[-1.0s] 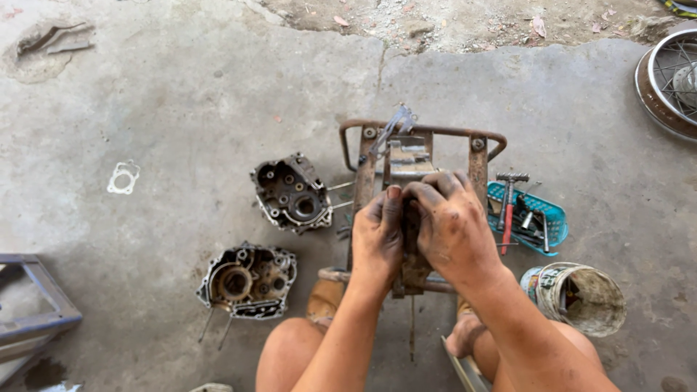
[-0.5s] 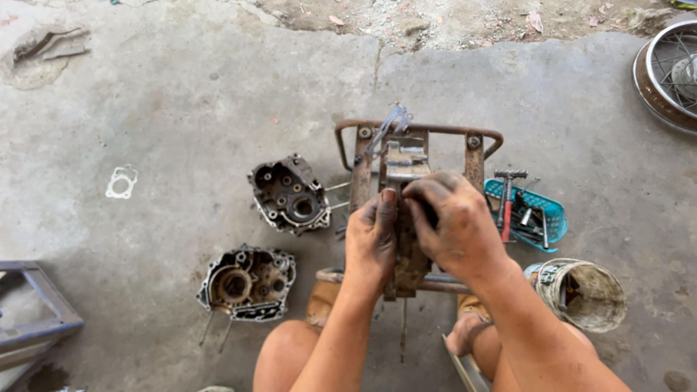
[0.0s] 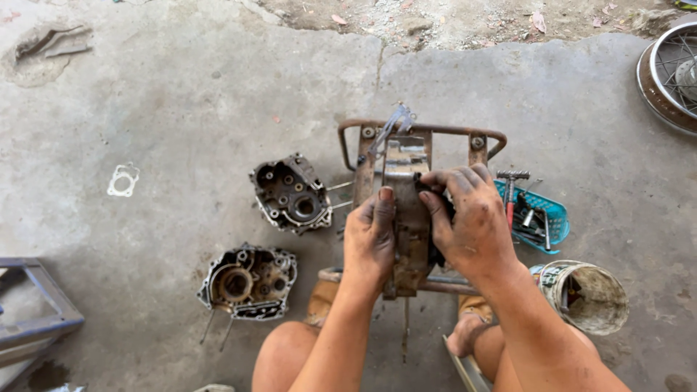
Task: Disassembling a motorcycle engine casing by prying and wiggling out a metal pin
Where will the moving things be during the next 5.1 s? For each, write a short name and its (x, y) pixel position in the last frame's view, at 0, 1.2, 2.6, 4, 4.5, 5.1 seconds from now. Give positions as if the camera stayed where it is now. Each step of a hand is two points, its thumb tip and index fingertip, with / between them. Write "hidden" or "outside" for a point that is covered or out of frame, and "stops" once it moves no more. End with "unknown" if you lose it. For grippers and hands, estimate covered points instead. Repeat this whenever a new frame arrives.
black rag: (442, 213) hidden (416, 218) (441, 225) (412, 240) (430, 252)
left hand: (387, 191)/(401, 222) (386, 188)/(399, 218) (386, 181)/(401, 212) (392, 186)/(393, 210) (405, 188)/(395, 182) (400, 191)/(403, 191)
right hand: (422, 194)/(421, 184) (410, 205)/(407, 198) (398, 216)/(390, 186) (422, 212)/(435, 213) (404, 249)/(401, 231) (418, 258)/(418, 249)

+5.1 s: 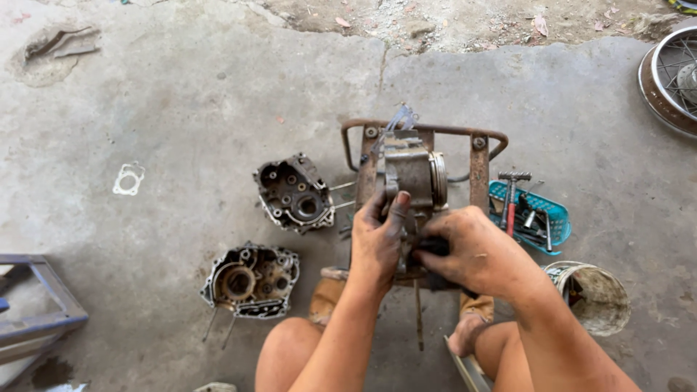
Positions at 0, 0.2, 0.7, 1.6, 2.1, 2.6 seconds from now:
black rag: (436, 253) (454, 229) (433, 241) (446, 240) (453, 259) (434, 291)
left hand: (406, 192)/(410, 191) (419, 195)/(418, 189) (403, 190)/(405, 190) (395, 190)/(401, 192) (401, 189)/(405, 193) (389, 195)/(396, 192)
right hand: (424, 259)/(424, 249) (434, 207)/(432, 197) (415, 245)/(419, 236) (453, 223)/(457, 218) (460, 254)/(458, 249) (422, 281)/(419, 279)

